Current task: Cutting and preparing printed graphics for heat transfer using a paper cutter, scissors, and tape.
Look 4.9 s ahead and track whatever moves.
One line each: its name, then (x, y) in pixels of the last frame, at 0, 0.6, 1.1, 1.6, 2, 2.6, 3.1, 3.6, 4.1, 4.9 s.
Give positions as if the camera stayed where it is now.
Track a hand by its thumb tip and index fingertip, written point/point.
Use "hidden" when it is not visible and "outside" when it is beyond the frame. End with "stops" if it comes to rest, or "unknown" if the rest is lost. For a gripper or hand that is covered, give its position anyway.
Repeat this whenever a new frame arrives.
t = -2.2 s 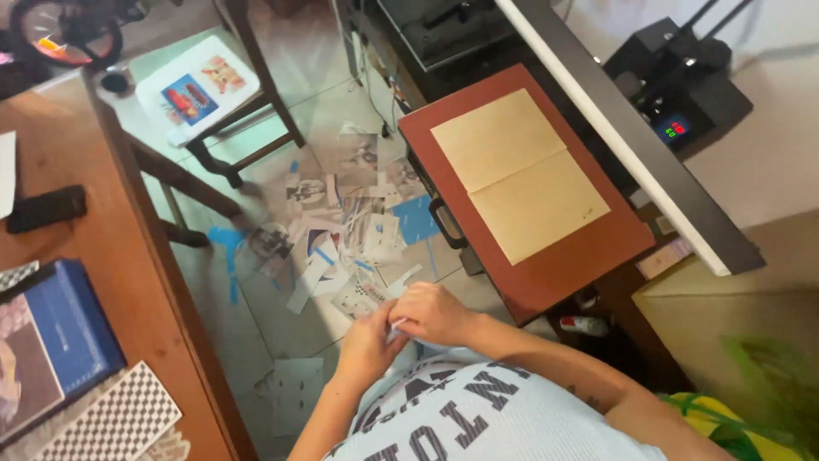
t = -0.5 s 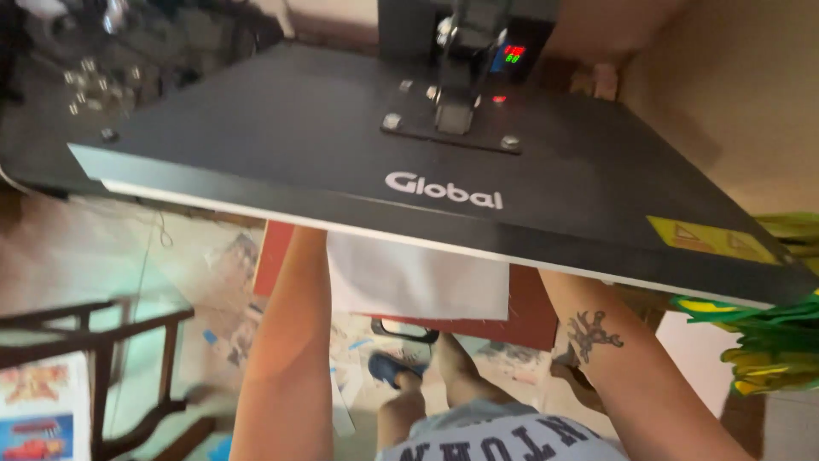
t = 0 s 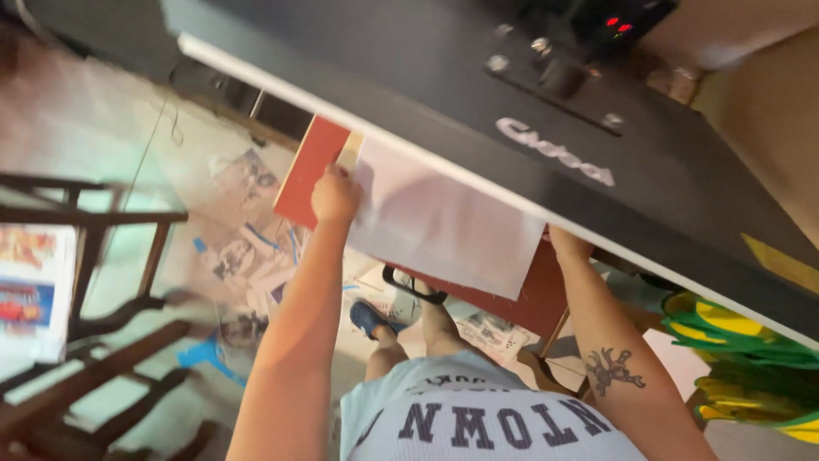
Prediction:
white fabric sheet: (442, 224) (441, 213) (437, 204) (431, 195) stops
left hand: (355, 185)/(344, 179) (351, 155)/(355, 154) (345, 159)/(347, 157) (301, 279)/(298, 279) (357, 406)/(356, 401) outside outside outside outside outside
right hand: (543, 199)/(551, 201) (545, 207)/(557, 211) (543, 202)/(553, 209) (534, 227)/(544, 217) (423, 281)/(419, 271) (313, 372)/(317, 359) outside/(283, 451) outside outside outside

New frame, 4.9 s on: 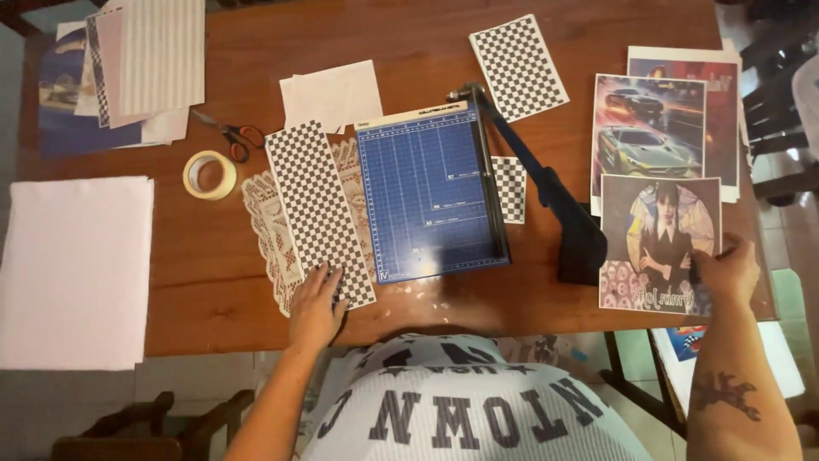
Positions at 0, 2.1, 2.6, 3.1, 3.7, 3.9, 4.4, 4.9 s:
Wednesday Addams print: (660, 245) (399, 275) stops
long checkered paper strip: (320, 215) (286, 212) (286, 212) (310, 212) stops
small checkered paper piece: (509, 190) (364, 290) (343, 312) (356, 338) (358, 329) stops
right hand: (700, 251)/(728, 237) (384, 303)/(398, 307) (364, 326)/(377, 328) (377, 338)/(381, 343) (377, 331)/(380, 337) (380, 335)/(384, 339) (372, 331)/(380, 334) (372, 332)/(381, 334)

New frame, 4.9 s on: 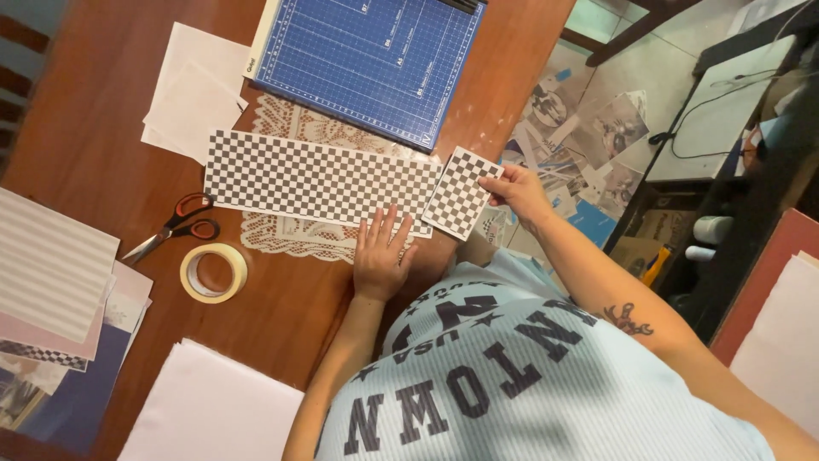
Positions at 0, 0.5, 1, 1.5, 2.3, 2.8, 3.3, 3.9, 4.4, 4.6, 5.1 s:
long checkered paper strip: (322, 182) (321, 182) (322, 182) (319, 182) (319, 183) (324, 181) (305, 235) (327, 267) (338, 300) (332, 306) (329, 306)
small checkered paper piece: (461, 193) (466, 179) (449, 239) (459, 198) (457, 202) (466, 196) (456, 197) (451, 199) (431, 203) (418, 198) (420, 198)
left hand: (420, 245)/(412, 217) (426, 243)/(414, 219) (433, 236)/(428, 244) (422, 225)/(424, 205) (434, 231)/(425, 204) (433, 236)/(426, 213) (364, 335)/(350, 340) (367, 310)/(362, 290) (382, 297)/(374, 287) (407, 251)/(394, 225) (408, 244)/(399, 221)
right hand: (475, 181)/(481, 176) (464, 202)/(472, 187) (463, 235)/(466, 232) (471, 199)/(478, 201) (469, 201)/(477, 204) (478, 197)/(485, 201) (468, 196)/(475, 198) (458, 193)/(465, 190) (440, 195)/(443, 191) (425, 188)/(427, 183) (425, 188)/(427, 184)

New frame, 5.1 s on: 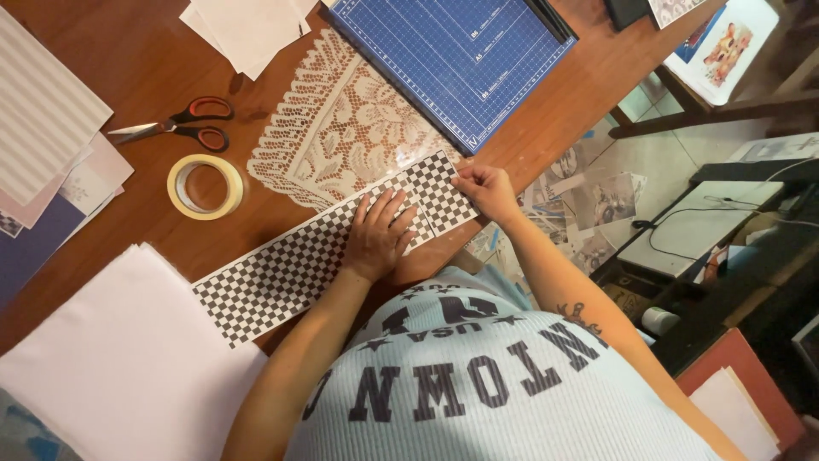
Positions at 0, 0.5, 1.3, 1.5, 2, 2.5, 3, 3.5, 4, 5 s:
small checkered paper piece: (442, 192) (442, 191) (458, 167) (464, 145) (532, 67) (530, 38) outside outside outside outside
left hand: (416, 231)/(416, 207) (417, 229)/(419, 203) (436, 211)/(416, 195) (433, 166)/(420, 155) (515, 75)/(488, 56) (517, 24)/outside (541, 19)/outside (540, 30)/outside (544, 26)/outside (547, 18)/outside
right hand: (451, 185)/(453, 181) (451, 184)/(454, 178) (468, 178)/(473, 178) (486, 143)/(488, 154) (565, 54)/(565, 68) (559, 21)/(566, 20) outside/(569, 12) outside outside outside

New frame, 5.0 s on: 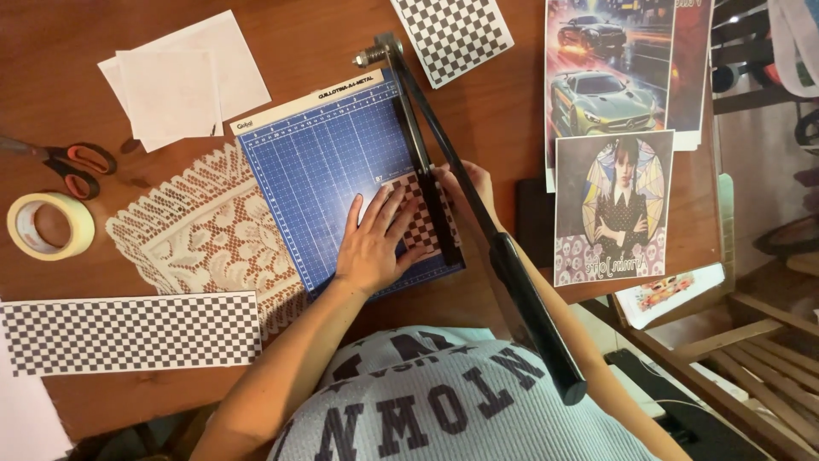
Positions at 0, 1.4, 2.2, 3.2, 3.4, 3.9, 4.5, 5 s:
right hand: (433, 167)/(439, 177) (431, 168)/(438, 177) (435, 167)/(441, 178) (433, 167)/(440, 179) (433, 166)/(440, 177) (573, 208)/(529, 187) (486, 341)/(494, 292) (493, 347)/(498, 299)

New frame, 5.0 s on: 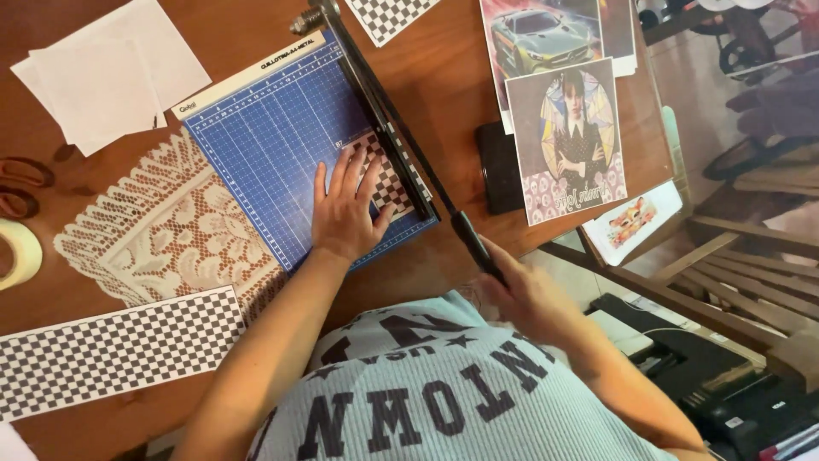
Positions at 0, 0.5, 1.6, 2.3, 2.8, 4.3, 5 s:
right hand: (483, 279)/(480, 235) (423, 185)/(427, 186) (424, 178)/(424, 156) (408, 162)/(407, 156) stops

